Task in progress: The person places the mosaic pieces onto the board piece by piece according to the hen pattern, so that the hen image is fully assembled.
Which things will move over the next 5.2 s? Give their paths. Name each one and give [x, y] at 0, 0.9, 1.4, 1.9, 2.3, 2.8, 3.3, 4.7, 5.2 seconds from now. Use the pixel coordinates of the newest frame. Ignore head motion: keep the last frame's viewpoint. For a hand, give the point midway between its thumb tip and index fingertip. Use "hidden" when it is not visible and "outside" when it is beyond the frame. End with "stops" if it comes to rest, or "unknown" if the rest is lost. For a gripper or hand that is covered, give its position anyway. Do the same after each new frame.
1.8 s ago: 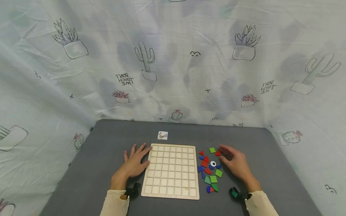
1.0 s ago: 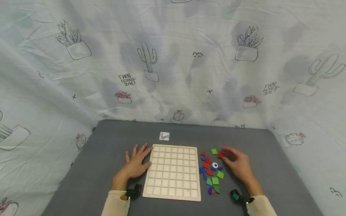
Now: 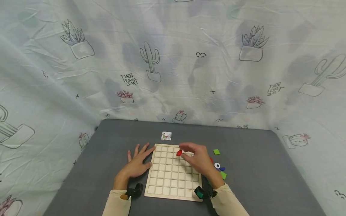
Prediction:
red quarter-circle tile: [180, 153] [164, 154] stops
white eye tile: [217, 166] [217, 166] [217, 166] [217, 166] [217, 166] [217, 166] [217, 166] [215, 164] [186, 164]
right hand: [179, 152] [161, 152] [160, 153] [160, 153] [166, 158] [206, 173] [227, 171] [213, 163] [184, 165]

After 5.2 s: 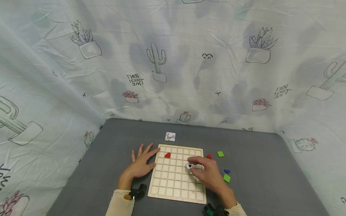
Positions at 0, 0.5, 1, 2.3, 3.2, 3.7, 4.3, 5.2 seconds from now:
white eye tile: [190, 166] [170, 163] [166, 162] stops
light green square tile: [227, 178] [227, 178] [227, 178] [227, 178] [227, 178] [227, 178] [225, 176] [181, 165]
right hand: [187, 166] [166, 163] [164, 162] [180, 169] [231, 191] [228, 180] [226, 177] [181, 165]

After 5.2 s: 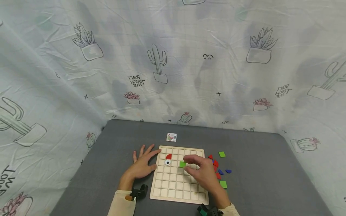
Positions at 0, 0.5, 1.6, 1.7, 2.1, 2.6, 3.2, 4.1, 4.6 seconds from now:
light green square tile: [183, 164] [169, 167] [167, 169] stops
right hand: [182, 165] [167, 167] [165, 169] [166, 169] [185, 181] [226, 194] [228, 188] [223, 184] [222, 182]

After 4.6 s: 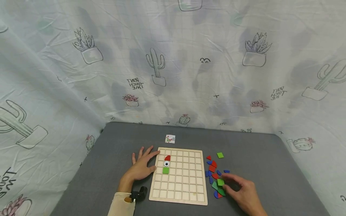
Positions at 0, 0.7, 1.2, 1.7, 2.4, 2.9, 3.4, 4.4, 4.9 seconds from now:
light green square tile: [221, 182] [184, 179] [169, 178] [165, 178] stops
right hand: [220, 182] [184, 180] [168, 177] [163, 179] [163, 179] [195, 192] [219, 192] [227, 192] [223, 191]

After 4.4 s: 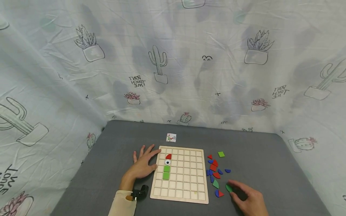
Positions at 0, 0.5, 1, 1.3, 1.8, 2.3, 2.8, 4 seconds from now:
dark green quarter-circle tile: [229, 188] [226, 188] [204, 186] [192, 184] [177, 183] [168, 183] stops
right hand: [229, 191] [225, 190] [203, 187] [190, 185] [175, 185] [165, 185] [163, 187] [166, 186]

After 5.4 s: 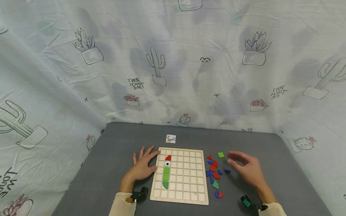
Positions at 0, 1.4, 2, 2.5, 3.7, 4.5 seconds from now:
light green square tile: [221, 155] [221, 155] [221, 154] [224, 164] [208, 192] [178, 188]
right hand: [228, 159] [221, 155] [222, 155] [225, 164] [207, 193] [177, 189]

